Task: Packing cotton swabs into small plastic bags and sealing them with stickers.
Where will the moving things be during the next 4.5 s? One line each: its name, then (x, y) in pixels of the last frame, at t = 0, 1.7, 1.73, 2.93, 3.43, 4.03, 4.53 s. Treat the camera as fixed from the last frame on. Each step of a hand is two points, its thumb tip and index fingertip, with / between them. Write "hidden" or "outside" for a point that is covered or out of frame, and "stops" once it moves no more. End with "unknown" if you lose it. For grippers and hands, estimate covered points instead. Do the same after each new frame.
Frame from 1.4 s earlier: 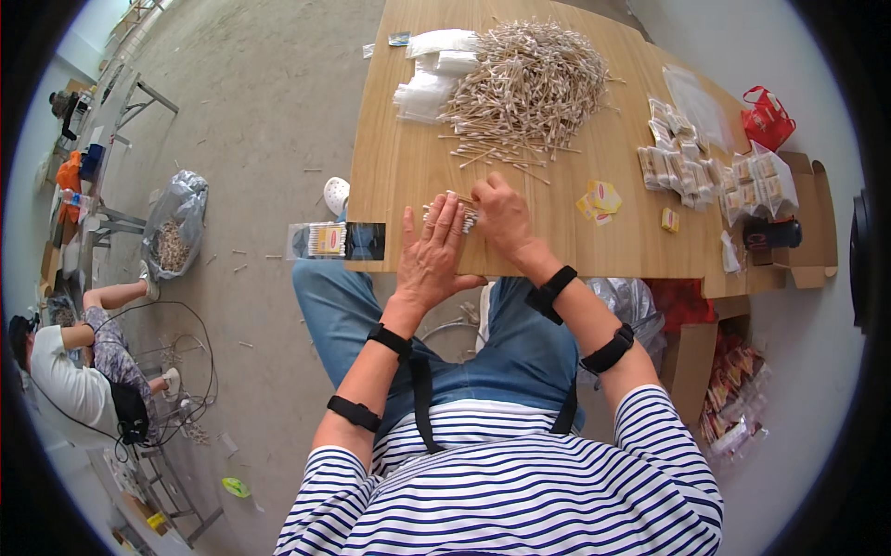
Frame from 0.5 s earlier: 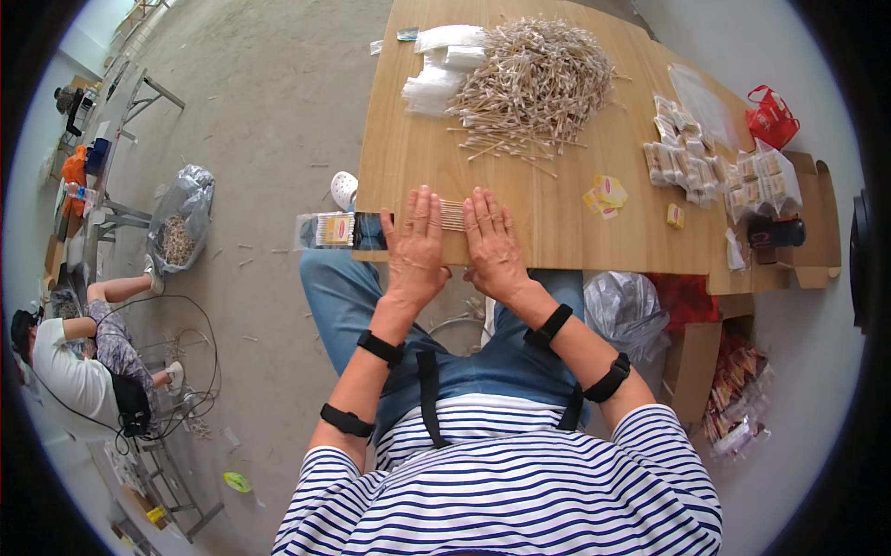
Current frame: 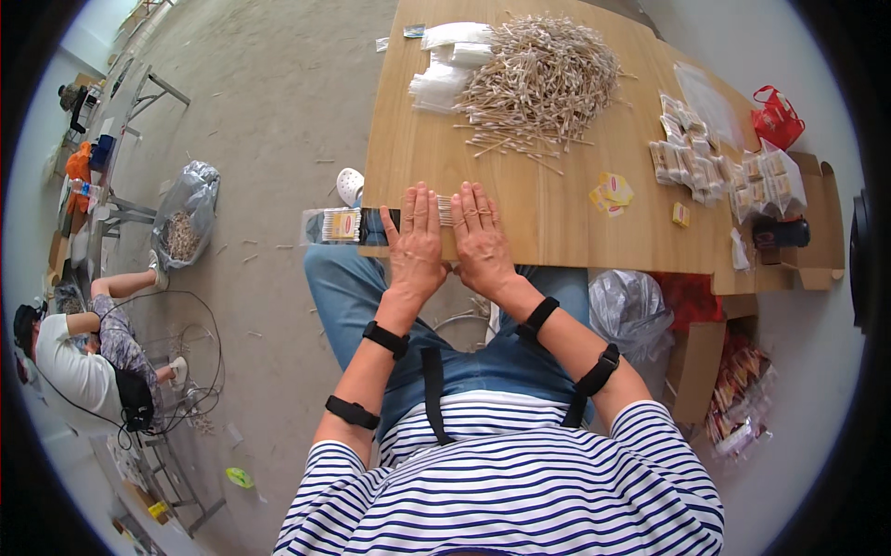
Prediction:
left hand: (444, 260)/(430, 193) (442, 264)/(429, 225) (442, 262)/(429, 224) (426, 244)/(427, 217) (429, 241)/(429, 218) (429, 234)/(430, 210) (431, 231)/(430, 202)

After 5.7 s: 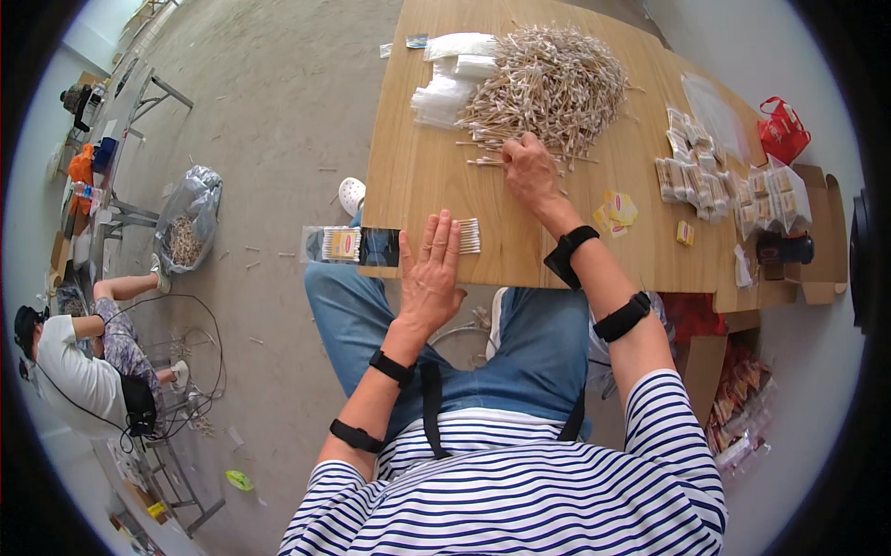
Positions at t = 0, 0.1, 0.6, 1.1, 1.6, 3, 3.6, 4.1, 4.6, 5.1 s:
right hand: (510, 156)/(507, 158) (510, 154)/(508, 157) (474, 206)/(472, 205) (554, 193)/(560, 173) (521, 175)/(517, 168) (464, 276)/(464, 213) (452, 265)/(453, 214) (454, 275)/(454, 216) (456, 281)/(457, 216) (457, 287)/(459, 217)

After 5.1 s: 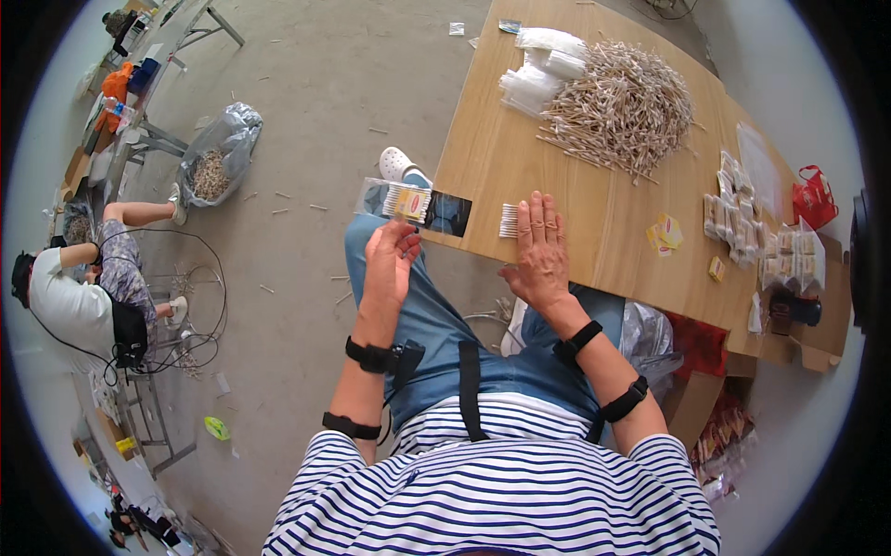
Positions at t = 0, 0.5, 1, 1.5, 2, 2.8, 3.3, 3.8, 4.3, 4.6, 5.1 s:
row of cotton swabs: (522, 222) (497, 220) (472, 218) (444, 207) (443, 206) (445, 207) (444, 207) (441, 208) (441, 208) (436, 207) (426, 207)
left hand: (395, 217)/(404, 220) (387, 183)/(400, 192) (393, 184)/(403, 191) (392, 185)/(400, 191) (395, 185)/(404, 190) (392, 183)/(402, 188) (394, 181)/(403, 186) (394, 182)/(403, 191) (393, 181)/(403, 185) (377, 177)/(385, 183) (387, 179)/(392, 186)

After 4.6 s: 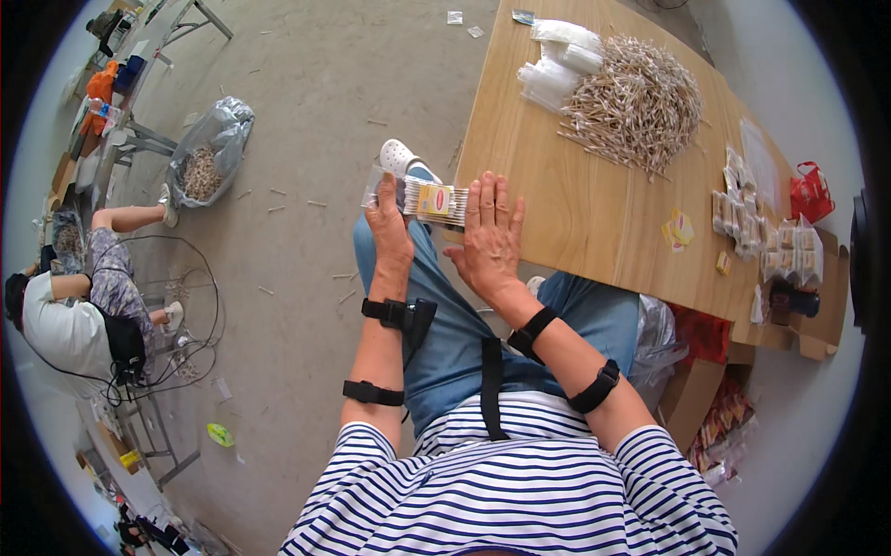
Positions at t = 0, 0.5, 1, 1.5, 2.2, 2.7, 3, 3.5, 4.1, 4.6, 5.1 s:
small bunch of cotton swabs: hidden hidden hidden hidden (557, 157) (541, 191) (532, 191) (525, 200) (526, 202) (526, 201) (535, 210)
left hand: (389, 174)/(396, 179) (400, 175)/(405, 183) (398, 176)/(403, 183) (398, 174)/(403, 179) (442, 222)/(429, 205) (537, 253)/(518, 188) (534, 255)/(516, 190) (534, 260)/(524, 199) (535, 258)/(526, 200) (533, 258)/(526, 199) (546, 284)/(549, 207)
right hand: (448, 254)/(478, 184) (440, 252)/(465, 183) (441, 253)/(464, 182) (440, 245)/(468, 181) (572, 178)/(584, 165) (582, 194)/(586, 184) (561, 199)/(564, 192) (567, 189)/(570, 182) (569, 192)/(569, 185) (547, 207)/(547, 201) (560, 190)/(564, 185)

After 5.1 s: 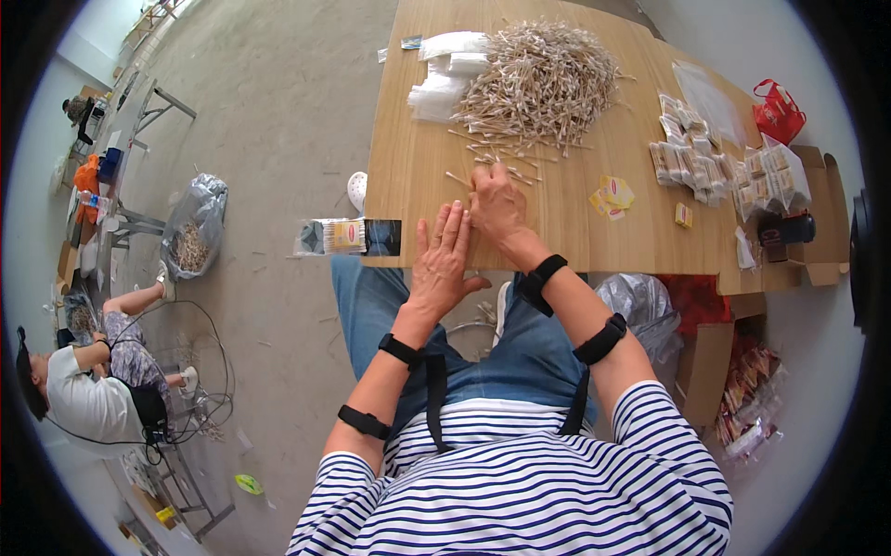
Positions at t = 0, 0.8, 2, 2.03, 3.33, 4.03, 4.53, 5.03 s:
small bunch of cotton swabs: (454, 220) (456, 223) (463, 219) (463, 219) (466, 217) (467, 210) stops
right hand: (475, 194)/(479, 189) (495, 204)/(500, 197) (505, 198)/(507, 197) (508, 200)/(509, 198) (498, 193)/(499, 189) (489, 203)/(487, 200) (486, 171)/(491, 168) (509, 174)/(512, 175)

